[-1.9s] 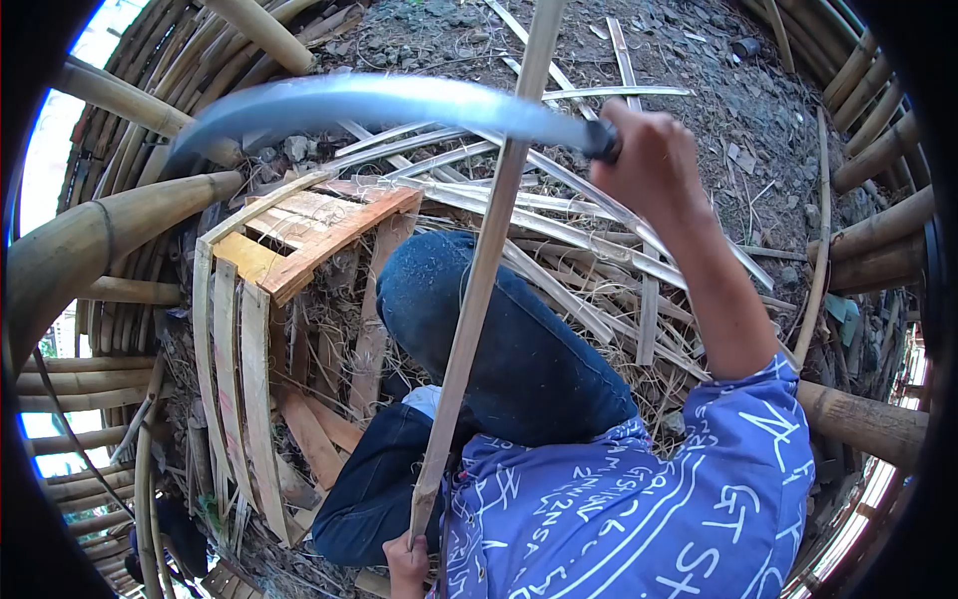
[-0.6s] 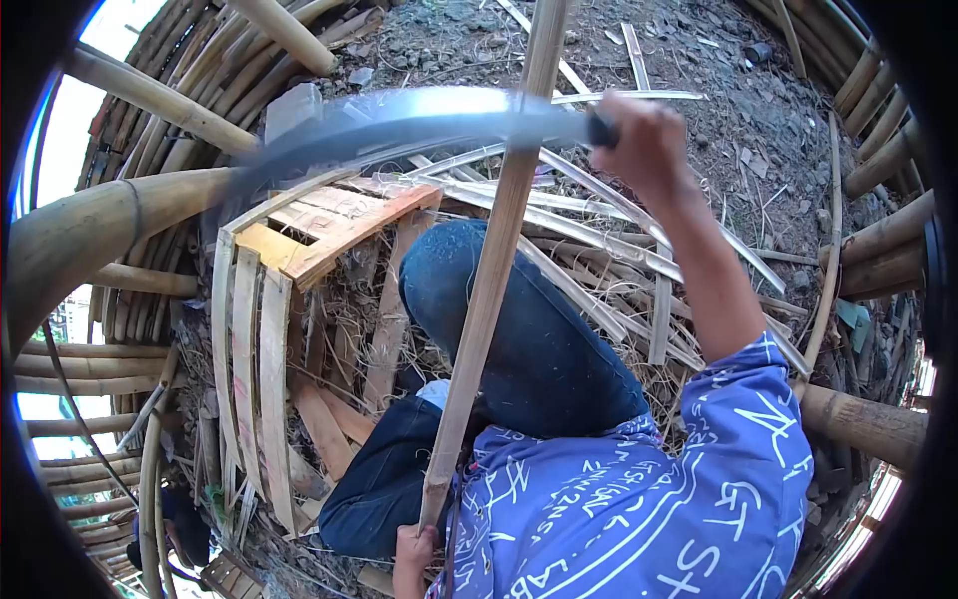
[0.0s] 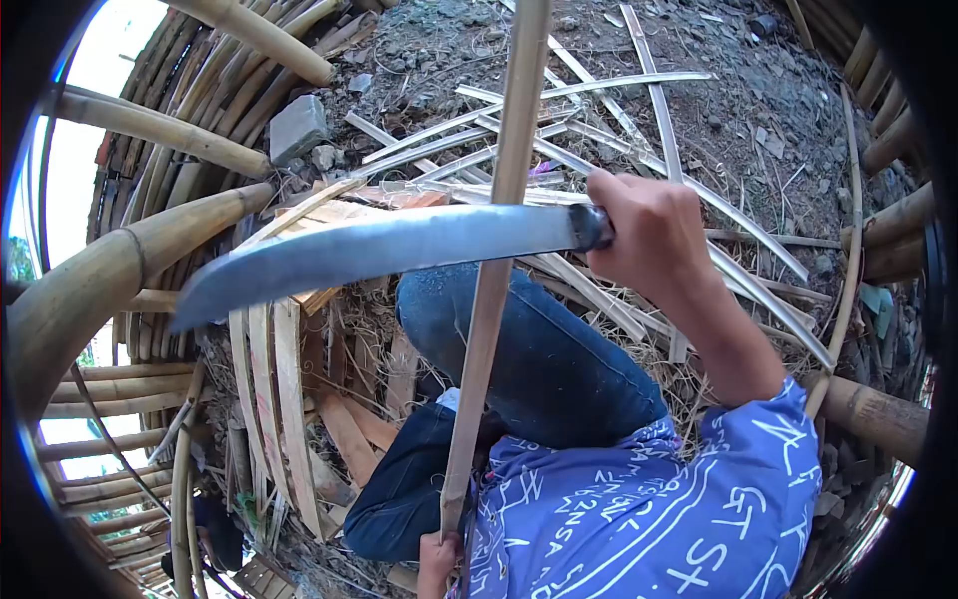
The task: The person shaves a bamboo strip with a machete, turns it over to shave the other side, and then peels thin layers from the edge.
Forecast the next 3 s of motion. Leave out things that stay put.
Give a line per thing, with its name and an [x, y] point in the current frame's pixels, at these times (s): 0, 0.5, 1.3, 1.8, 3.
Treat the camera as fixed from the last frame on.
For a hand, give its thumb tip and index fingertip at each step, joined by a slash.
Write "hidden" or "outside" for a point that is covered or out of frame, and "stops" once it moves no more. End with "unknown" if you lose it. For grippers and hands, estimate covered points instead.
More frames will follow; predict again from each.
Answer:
steel machete: [427, 240] [420, 169] [644, 96] [418, 197] [442, 114]
long flat bamboo strip: [494, 270] [497, 259] [480, 244] [482, 260] [504, 272]
right hand: [599, 216]/[605, 205] [601, 136]/[608, 119] [605, 202]/[616, 207] [596, 167]/[607, 150] [622, 119]/[620, 104]

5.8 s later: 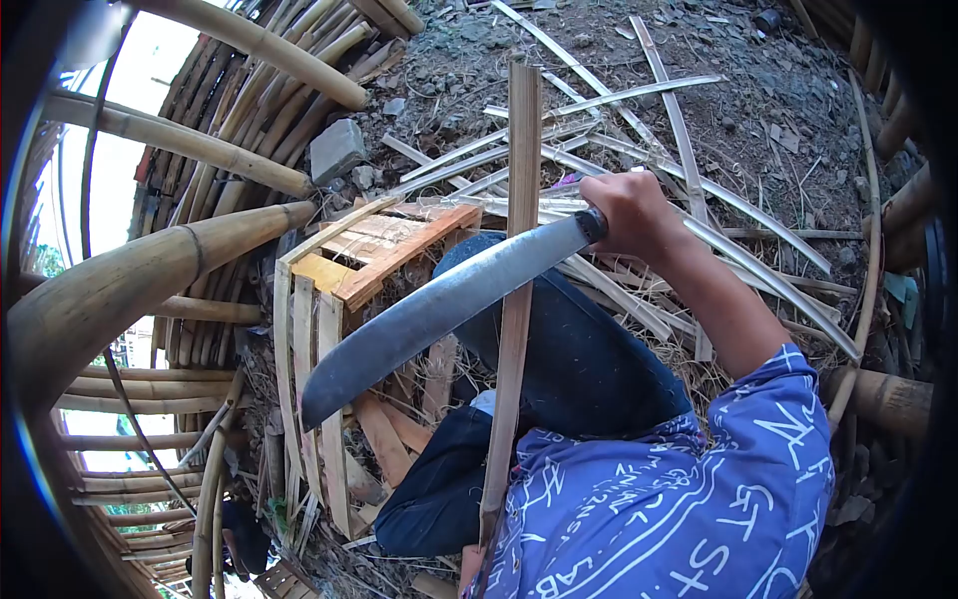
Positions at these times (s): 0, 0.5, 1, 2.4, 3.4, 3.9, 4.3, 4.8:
steel machete: [464, 288] [507, 88] [682, 80] [604, 61] [508, 81] [519, 85] [545, 95] [548, 91]
long flat bamboo strip: hidden hidden hidden [552, 291] [428, 339] [476, 318] [480, 283] [455, 282]
right hand: [589, 219]/[600, 202] [648, 123]/[651, 117] [682, 189]/[688, 195] [583, 202]/[595, 205] [572, 209]/[573, 206] [590, 201]/[593, 198] [591, 189]/[596, 186] [594, 180]/[601, 180]

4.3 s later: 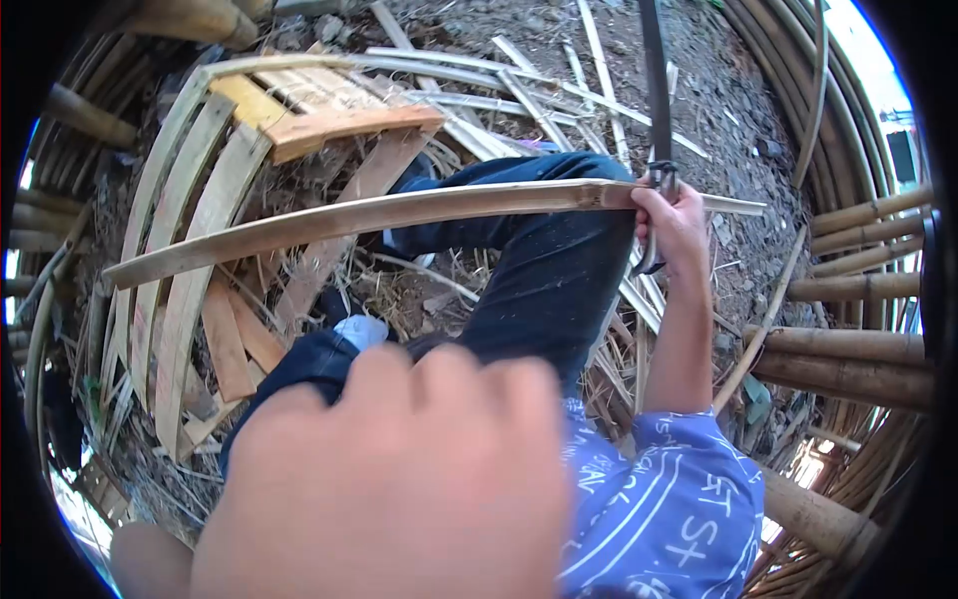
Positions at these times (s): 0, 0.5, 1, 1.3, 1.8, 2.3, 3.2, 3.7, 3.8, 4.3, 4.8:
steel machete: [659, 90] [664, 90] [802, 138] [820, 160] [763, 115] [728, 113] [669, 129] [783, 145] [769, 131] [515, 175] [501, 207]
long flat bamboo strip: [457, 201] [425, 185] [657, 127] [693, 154] [653, 37] [581, 46] [508, 134] [458, 93] [499, 114] [605, 221] [606, 238]
left hand: [494, 490]/[467, 428] [500, 227]/[492, 180] [621, 88]/[640, 131] [701, 141]/[680, 126] outside unknown
right hand: [636, 185]/[637, 184] [647, 181]/[647, 185] [766, 254]/[775, 264] [772, 265]/[780, 268] [720, 267]/[728, 240] [623, 283]/[642, 239] [599, 178]/[601, 162] [676, 217]/[691, 206] [674, 221]/[691, 209] [624, 266]/[633, 258] [609, 290]/[618, 280]

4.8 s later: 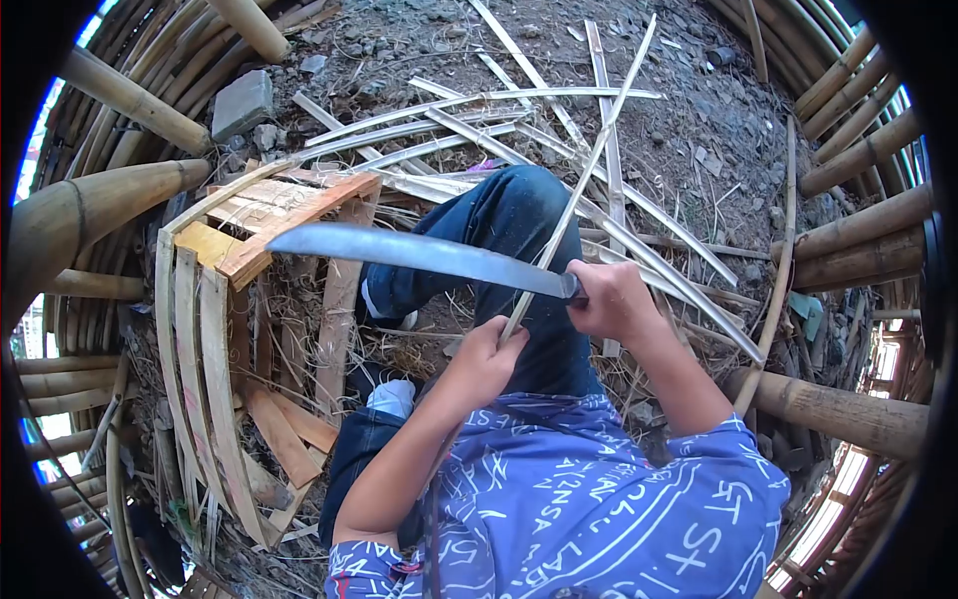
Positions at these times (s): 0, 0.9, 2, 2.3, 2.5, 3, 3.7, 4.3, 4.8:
steel machete: [442, 258] [593, 112] [499, 85] [708, 71] [772, 118] [487, 140] [484, 96] [419, 199] [403, 240]
long flat bamboo strip: [554, 243] [544, 257] [538, 251] [542, 235] [546, 231] [545, 228] [534, 216] [507, 236] [508, 218]
left hand: [522, 327]/[520, 333] [515, 337]/[518, 350] [483, 345]/[477, 364] [469, 345]/[467, 367] [459, 351]/[459, 368] [453, 364]/[454, 385] [473, 360]/[474, 378] [461, 353]/[463, 389] [462, 355]/[464, 392]
right hand: [577, 292]/[581, 279] [575, 235]/[575, 220] [559, 216]/[562, 214] [647, 155]/[646, 152] [699, 158]/[700, 153] [566, 270]/[574, 256] [588, 179]/[596, 173] [569, 217]/[577, 204] [549, 234]/[557, 218]

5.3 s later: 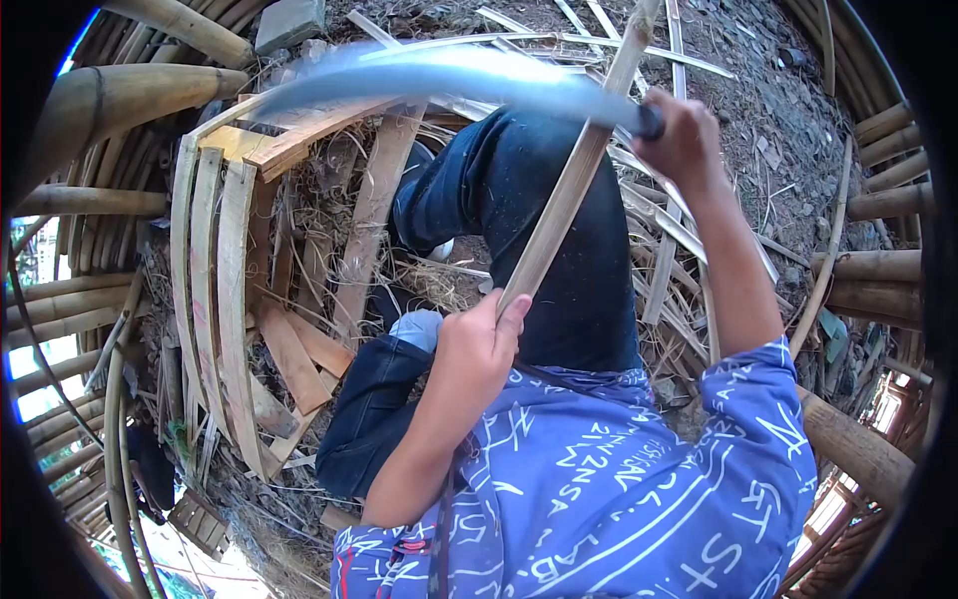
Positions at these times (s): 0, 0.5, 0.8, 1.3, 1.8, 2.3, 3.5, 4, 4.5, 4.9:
steel machete: [479, 78] [458, 97] outside [471, 101] [462, 89] [675, 16] [476, 45] [620, 8] [412, 123] [617, 20]
long flat bamboo strip: [573, 180] [573, 154] [566, 137] [564, 148] [566, 149] [552, 144] [564, 130] [562, 132] [553, 138] [550, 140]
left hand: [522, 292]/[512, 320] [507, 278]/[496, 299] [488, 292]/[474, 316] [489, 293]/[470, 314] [487, 296]/[468, 319] [446, 328]/[447, 361] [487, 293]/[467, 282] [496, 279]/[475, 263] [500, 265]/[483, 241] [499, 273]/[477, 256]
right hand: [645, 113]/[646, 110] [639, 140]/[649, 133] [677, 77]/[682, 88] [637, 138]/[650, 135] [637, 120]/[647, 111] [686, 93]/[690, 103] [629, 152]/[634, 149] [663, 85]/[665, 96] [598, 170]/[604, 157] [639, 88]/[642, 95]

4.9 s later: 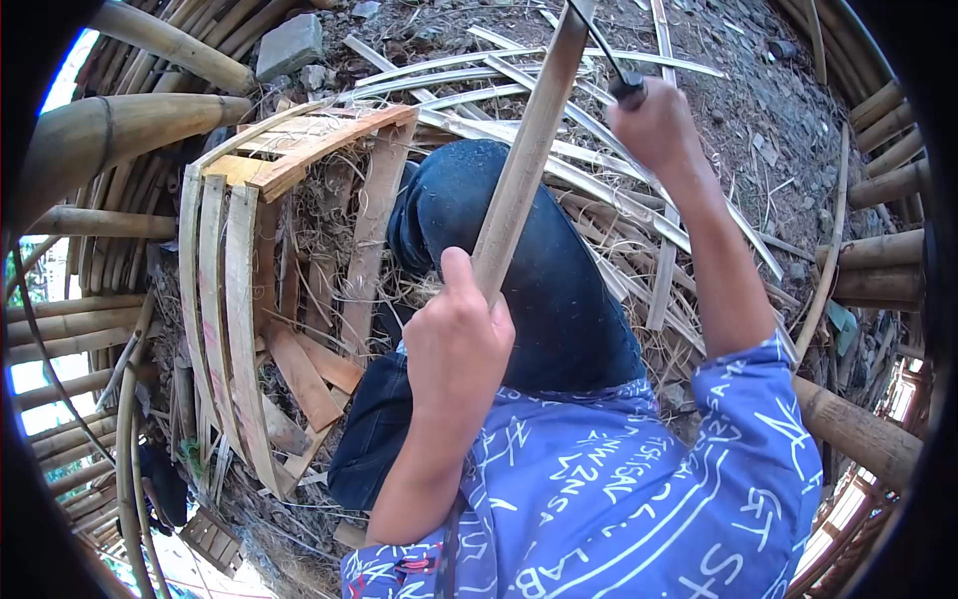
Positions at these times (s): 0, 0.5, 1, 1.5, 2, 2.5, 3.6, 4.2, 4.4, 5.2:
steel machete: [591, 30] [462, 53] [489, 53] [423, 187] [426, 150] [442, 128] [727, 73] [397, 98] [507, 15] [364, 134]
long flat bamboo strip: [528, 157] [530, 160] [525, 138] [497, 145] [507, 228] [516, 220] [394, 216] [421, 200] [426, 202] [449, 209]
left hand: [487, 289]/[464, 273] [482, 297]/[461, 275] [418, 369]/[406, 347] [375, 401]/[359, 409] [357, 420]/[352, 440] [365, 429]/[360, 453] [335, 448]/[321, 469] [360, 458]/[328, 481] [358, 460]/[324, 490] [367, 449]/[329, 474]
right hand: [618, 97]/[623, 103] [612, 142]/[617, 141] [627, 158]/[635, 163] [607, 194]/[617, 182] [596, 213]/[603, 205] [613, 180]/[621, 169] [694, 155]/[702, 164] [571, 141]/[582, 136] [610, 104]/[614, 108] [551, 184]/[555, 170]

